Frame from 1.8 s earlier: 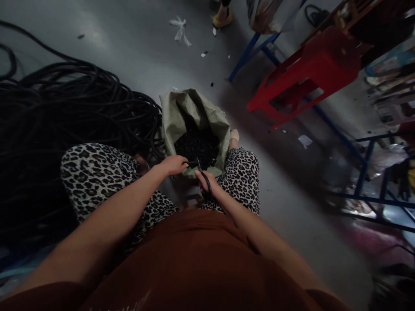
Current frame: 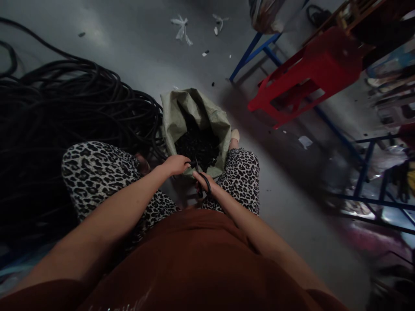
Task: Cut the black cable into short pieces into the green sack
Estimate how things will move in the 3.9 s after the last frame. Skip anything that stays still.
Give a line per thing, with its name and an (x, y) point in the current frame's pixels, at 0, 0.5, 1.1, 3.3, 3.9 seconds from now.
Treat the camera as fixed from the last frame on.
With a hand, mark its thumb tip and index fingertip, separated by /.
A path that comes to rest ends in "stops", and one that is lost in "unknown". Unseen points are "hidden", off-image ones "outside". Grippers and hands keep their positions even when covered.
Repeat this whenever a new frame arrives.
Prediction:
black-handled scissors: (200, 177) (201, 177) (201, 177) (199, 155) (208, 165)
black cable: (192, 163) (193, 164) (192, 165) (187, 164) (196, 171)
left hand: (189, 165)/(189, 165) (190, 167)/(191, 167) (189, 167)/(189, 167) (183, 168)/(183, 163) (194, 176)/(193, 171)
right hand: (193, 173)/(193, 179) (194, 171)/(193, 179) (193, 173)/(198, 182) (191, 153)/(193, 156) (199, 169)/(200, 163)

